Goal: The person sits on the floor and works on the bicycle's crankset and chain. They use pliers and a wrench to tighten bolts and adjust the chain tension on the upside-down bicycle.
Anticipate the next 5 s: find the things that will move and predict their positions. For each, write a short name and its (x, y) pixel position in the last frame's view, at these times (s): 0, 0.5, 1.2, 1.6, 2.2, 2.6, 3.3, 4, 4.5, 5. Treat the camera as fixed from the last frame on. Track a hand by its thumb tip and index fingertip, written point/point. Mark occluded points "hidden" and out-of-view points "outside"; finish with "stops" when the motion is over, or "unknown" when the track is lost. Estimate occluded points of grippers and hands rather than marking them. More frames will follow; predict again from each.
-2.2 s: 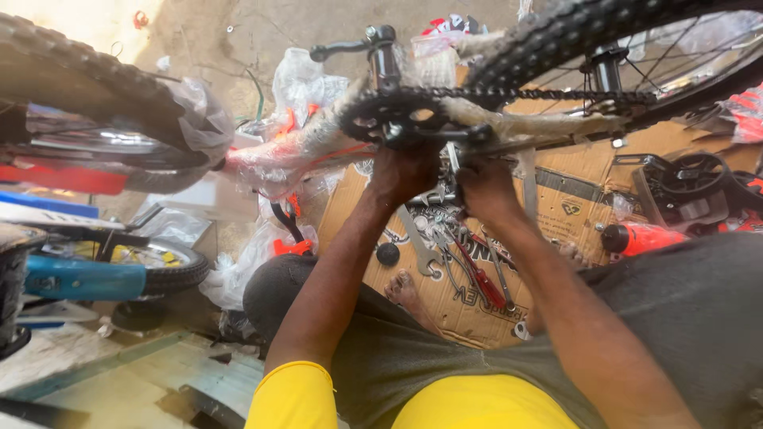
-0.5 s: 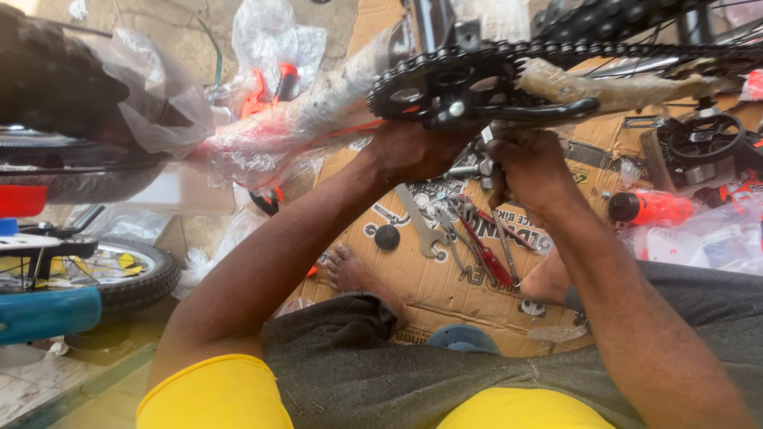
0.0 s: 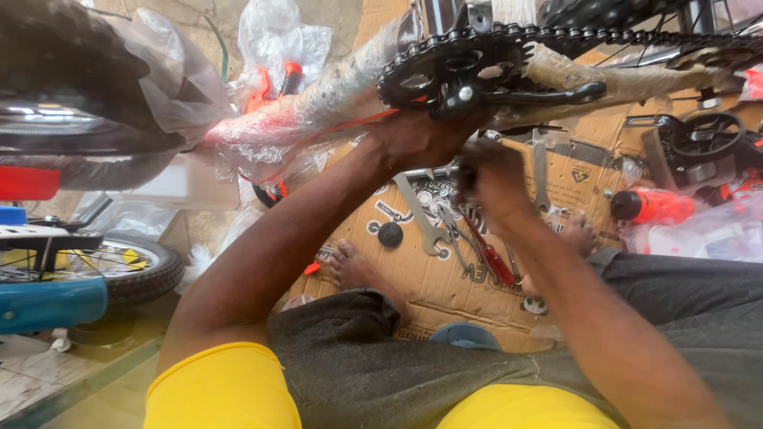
metal pliers with dark handles: (466, 169) (431, 173) (432, 179) (489, 156) (491, 154) (445, 173) (481, 160) (427, 174) (490, 154) (512, 149)
left hand: (478, 118)/(500, 92) (476, 111)/(495, 90) (468, 122)/(485, 105) (460, 123)/(500, 93) (478, 113)/(510, 87) (474, 117)/(503, 88) (467, 110)/(507, 86) (465, 126)/(499, 98) (471, 118)/(514, 88) (470, 116)/(513, 87)
right hand: (466, 150)/(455, 156) (437, 139)/(427, 146) (436, 143)/(425, 154) (480, 134)/(480, 142) (487, 141)/(486, 151) (443, 145)/(439, 159) (486, 148)/(479, 158) (432, 135)/(422, 139) (482, 134)/(481, 142) (508, 133)/(507, 140)

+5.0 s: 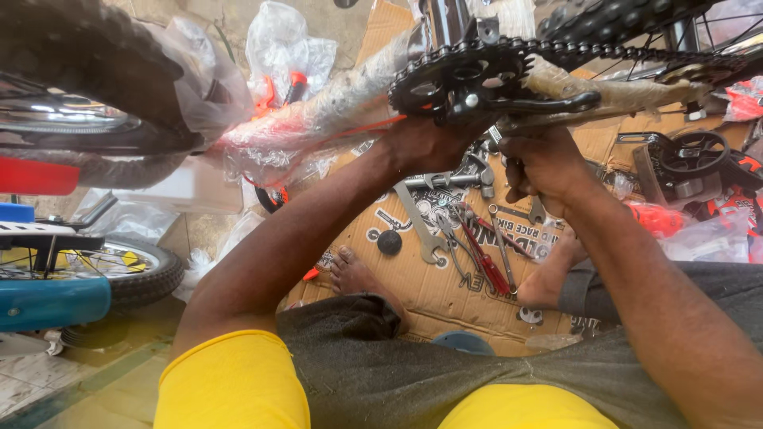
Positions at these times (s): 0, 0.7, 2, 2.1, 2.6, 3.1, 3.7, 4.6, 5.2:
metal pliers with dark handles: (509, 161) (505, 157) (492, 166) (497, 160) (477, 170) (424, 183) (432, 181) (429, 189) (486, 164)
left hand: (469, 129)/(511, 102) (475, 120)/(510, 97) (472, 126)/(513, 100) (470, 125)/(512, 99) (467, 124)/(506, 102) (458, 139)/(493, 108) (457, 143)/(492, 110) (471, 125)/(512, 93) (463, 130)/(510, 101)
right hand: (505, 146)/(504, 152) (499, 142)/(499, 140) (489, 146)/(484, 154) (493, 141)/(491, 148) (472, 153)/(471, 167) (421, 138)/(418, 146) (437, 140)/(432, 153) (427, 166)/(420, 160) (484, 147)/(480, 152)

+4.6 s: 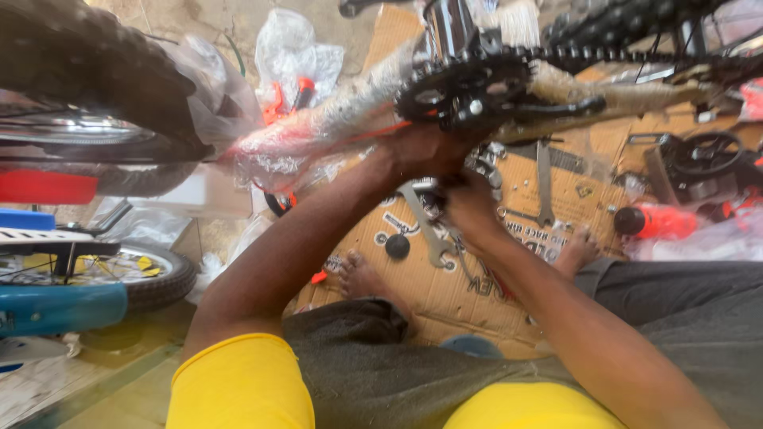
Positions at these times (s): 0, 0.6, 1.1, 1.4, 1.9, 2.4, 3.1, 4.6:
metal pliers with dark handles: (436, 193) (493, 168) (468, 179) (452, 185) (500, 174) (491, 160) stops
left hand: (479, 129)/(520, 96) (471, 134)/(518, 105) (460, 147)/(493, 112) (440, 123)/(483, 91) (471, 191)/(475, 185) (478, 153)/(488, 131) (472, 168)/(483, 115) (478, 162)/(481, 118)
right hand: (434, 169)/(427, 163) (491, 150)/(488, 155) (429, 125)/(426, 128) (457, 169)/(445, 180) (508, 144)/(504, 153) (494, 154)/(487, 142) (500, 141)/(495, 135) (497, 150)/(494, 145)

